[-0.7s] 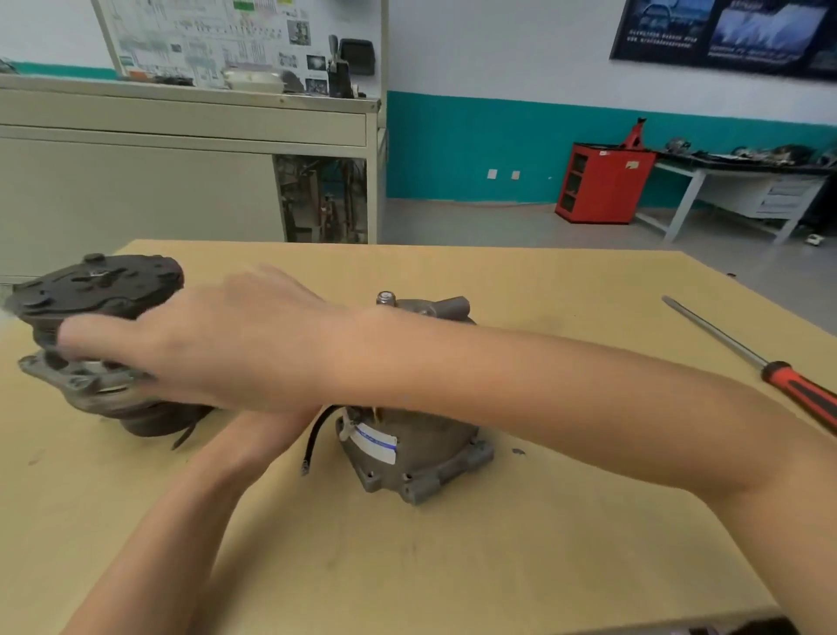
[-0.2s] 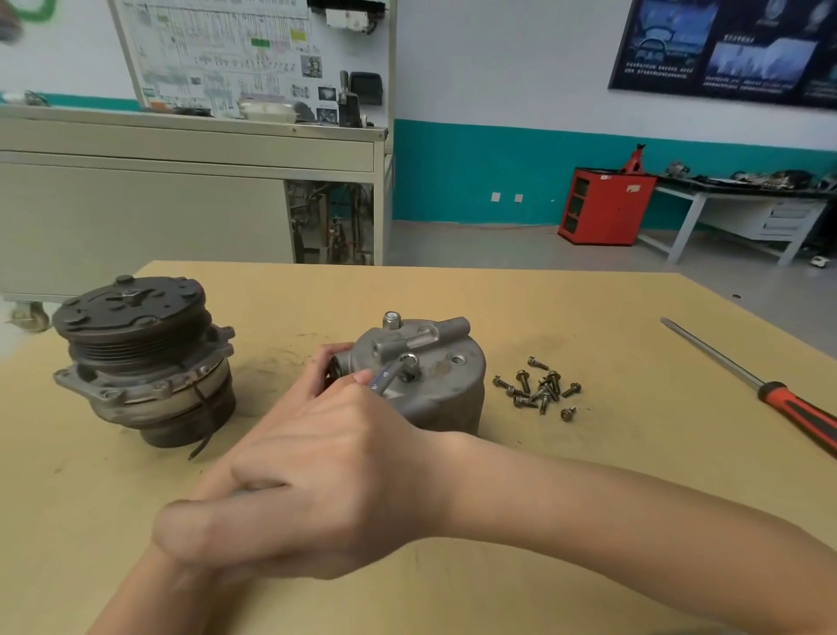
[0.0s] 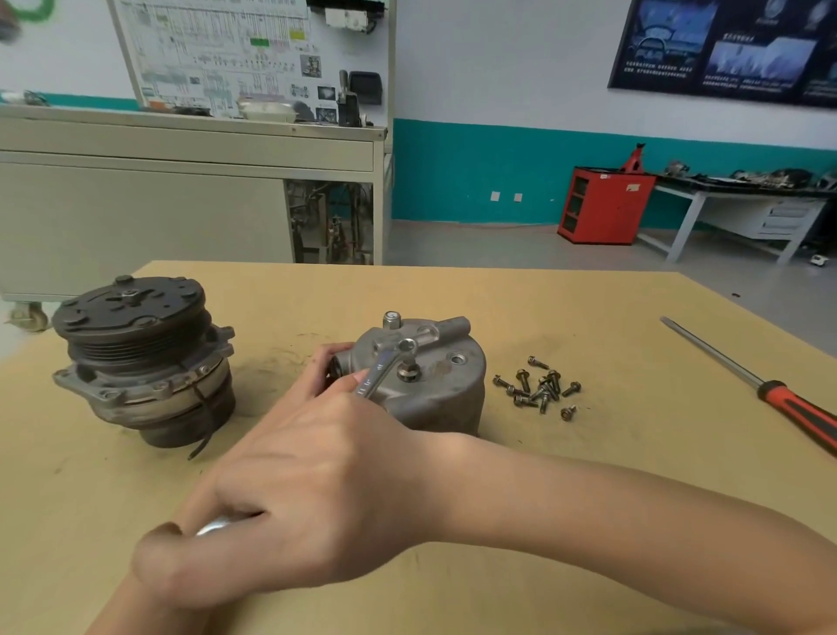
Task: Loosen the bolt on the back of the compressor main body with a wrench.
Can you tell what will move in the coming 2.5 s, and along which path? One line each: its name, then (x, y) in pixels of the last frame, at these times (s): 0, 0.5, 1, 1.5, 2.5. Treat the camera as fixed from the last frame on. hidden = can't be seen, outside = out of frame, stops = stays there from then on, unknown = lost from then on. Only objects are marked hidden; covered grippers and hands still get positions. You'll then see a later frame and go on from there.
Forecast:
silver offset ring wrench: hidden (572, 350) (542, 297) (597, 364) (607, 396)
dark steel hex bolt: (409, 372) (426, 346) (444, 319) hidden hidden

